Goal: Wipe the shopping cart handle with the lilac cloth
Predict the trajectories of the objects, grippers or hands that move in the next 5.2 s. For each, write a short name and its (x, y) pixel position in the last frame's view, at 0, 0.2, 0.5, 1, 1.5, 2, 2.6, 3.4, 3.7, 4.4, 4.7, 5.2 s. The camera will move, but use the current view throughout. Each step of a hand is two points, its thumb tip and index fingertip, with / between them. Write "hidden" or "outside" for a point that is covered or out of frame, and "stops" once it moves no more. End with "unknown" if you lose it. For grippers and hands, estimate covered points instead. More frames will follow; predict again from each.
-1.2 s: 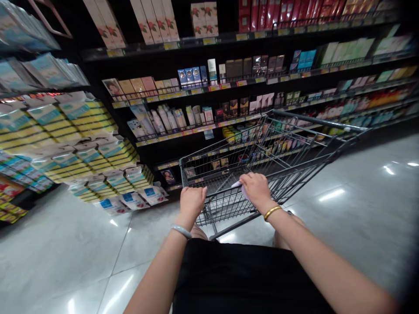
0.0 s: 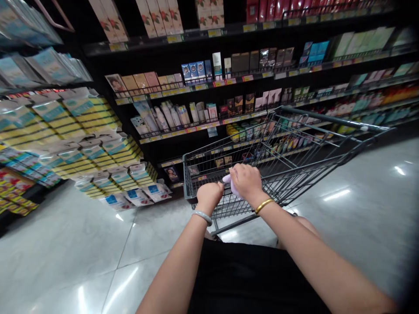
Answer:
metal shopping cart: (268, 164) (267, 164) (266, 163) (267, 163) (264, 165) (264, 164) (260, 166) (259, 168) (259, 167) (256, 173) stops
lilac cloth: (232, 185) (226, 182) (228, 189) (231, 187) (233, 184) (239, 189) (240, 184) (261, 182) (254, 187) (258, 188) (272, 190) (270, 195)
left hand: (219, 186)/(217, 188) (219, 187)/(217, 191) (219, 188)/(217, 188) (219, 187)/(218, 187) (217, 187)/(217, 186) (216, 187)/(216, 187) (229, 180)/(226, 182) (227, 181)/(224, 178) (220, 182)/(221, 179) (242, 180)/(236, 188) (241, 180)/(236, 189) (233, 183)/(228, 192)
right hand: (229, 171)/(233, 174) (226, 181)/(228, 173) (230, 196)/(225, 184) (232, 191)/(229, 185) (235, 187)/(232, 184) (240, 189)/(236, 182) (241, 186)/(236, 179) (261, 184)/(256, 175) (258, 188)/(251, 179) (262, 190)/(255, 181) (270, 190)/(263, 181) (273, 196)/(266, 186)

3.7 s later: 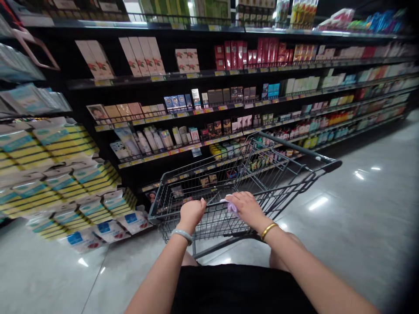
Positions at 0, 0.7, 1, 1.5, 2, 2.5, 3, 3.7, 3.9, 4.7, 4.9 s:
metal shopping cart: (236, 187) (233, 192) (233, 193) (232, 195) (229, 196) (229, 197) (230, 199) (231, 201) (234, 203) stops
lilac cloth: (231, 207) (234, 207) (246, 208) (244, 213) (250, 213) (246, 219) (248, 221) (250, 232) (245, 234) (241, 234) (244, 237)
left hand: (200, 204)/(202, 201) (220, 201)/(216, 209) (219, 201)/(215, 210) (212, 204)/(208, 214) (224, 208)/(224, 216) (225, 210)/(226, 219) (233, 215)/(234, 224) (225, 222)/(226, 232) stops
right hand: (234, 207)/(227, 199) (238, 209)/(231, 200) (245, 208)/(238, 200) (247, 213)/(240, 205) (255, 216)/(246, 206) (254, 220)/(245, 210) (256, 226)/(247, 215) (261, 237)/(249, 225) (257, 237)/(243, 226) (253, 240)/(243, 227) (252, 239)/(241, 228)

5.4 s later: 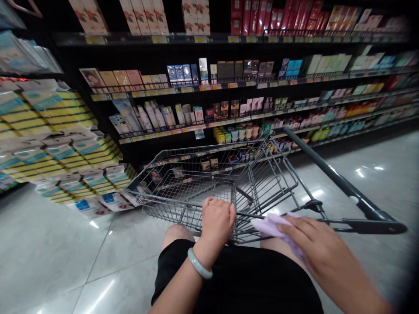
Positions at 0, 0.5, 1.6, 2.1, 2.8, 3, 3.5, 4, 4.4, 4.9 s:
lilac cloth: (275, 228) (289, 211) (312, 215) (290, 219) (289, 224) (289, 225) (301, 229) (326, 232) (307, 230) (340, 231)
left hand: (233, 205)/(232, 214) (263, 202)/(256, 209) (260, 203)/(253, 211) stops
right hand: (298, 237)/(279, 224) (301, 218)/(284, 204) (322, 226)/(311, 210) (307, 231)/(293, 217) unknown

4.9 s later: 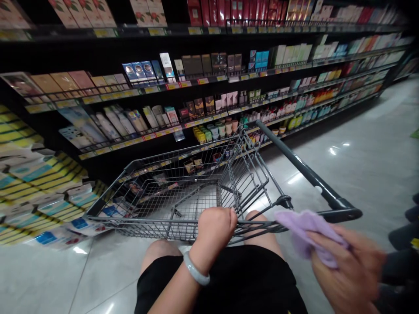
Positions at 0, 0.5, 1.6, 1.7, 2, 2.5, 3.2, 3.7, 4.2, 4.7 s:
metal shopping cart: (211, 190) (210, 192) (211, 192) (211, 192) (211, 192) (209, 190) (212, 185) (214, 182) (217, 185) (217, 186)
lilac cloth: (308, 231) (290, 230) (269, 231) (259, 230) (249, 224) (229, 216) (238, 205) (220, 202) (197, 205) (196, 201)
left hand: (232, 210)/(228, 220) (231, 210)/(227, 220) (232, 210)/(227, 221) (232, 210)/(228, 220) (232, 209)/(229, 219) (196, 208)/(195, 219) (217, 202)/(215, 208) (174, 204)/(174, 213) (183, 204)/(182, 212) (159, 209)/(158, 216)
right hand: (304, 236)/(300, 237) (293, 234)/(286, 234) (282, 235)/(275, 234) (270, 237)/(259, 235) (259, 234)/(248, 230) (242, 223)/(231, 216) (243, 207)/(234, 201) (231, 206)/(222, 200) (208, 212)/(199, 205) (209, 206)/(200, 200)

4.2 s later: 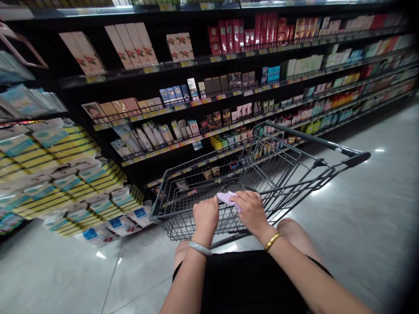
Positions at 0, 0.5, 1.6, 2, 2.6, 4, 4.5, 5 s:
metal shopping cart: (244, 183) (243, 184) (248, 181) stops
lilac cloth: (228, 200) (227, 196) (224, 206) (234, 207) (222, 217) (231, 225) (225, 223) (222, 222)
left hand: (216, 198)/(214, 207) (195, 202)/(193, 210) (209, 212)/(206, 217) (215, 219)/(215, 219) (216, 220)/(215, 225) (213, 222)/(212, 232) stops
right hand: (239, 206)/(230, 199) (239, 201)/(230, 195) (236, 209)/(227, 204) (240, 212)/(232, 206) (226, 220)/(218, 216) (216, 211)/(221, 214) (218, 221)/(220, 216) (221, 228)/(220, 222)

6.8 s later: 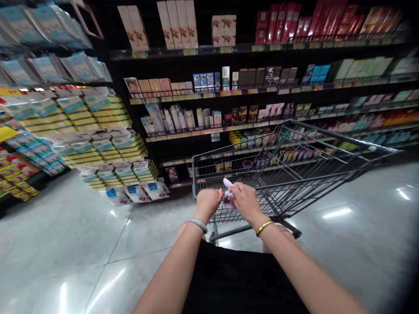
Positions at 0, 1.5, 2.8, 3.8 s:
lilac cloth: (229, 194) (248, 215) (264, 200) (275, 194)
left hand: (221, 190)/(217, 197) (252, 202)/(241, 209) (249, 199)/(236, 208) (270, 192)/(255, 200)
right hand: (236, 195)/(233, 190) (250, 217)/(249, 212) (265, 203)/(267, 204) (276, 199)/(277, 198)

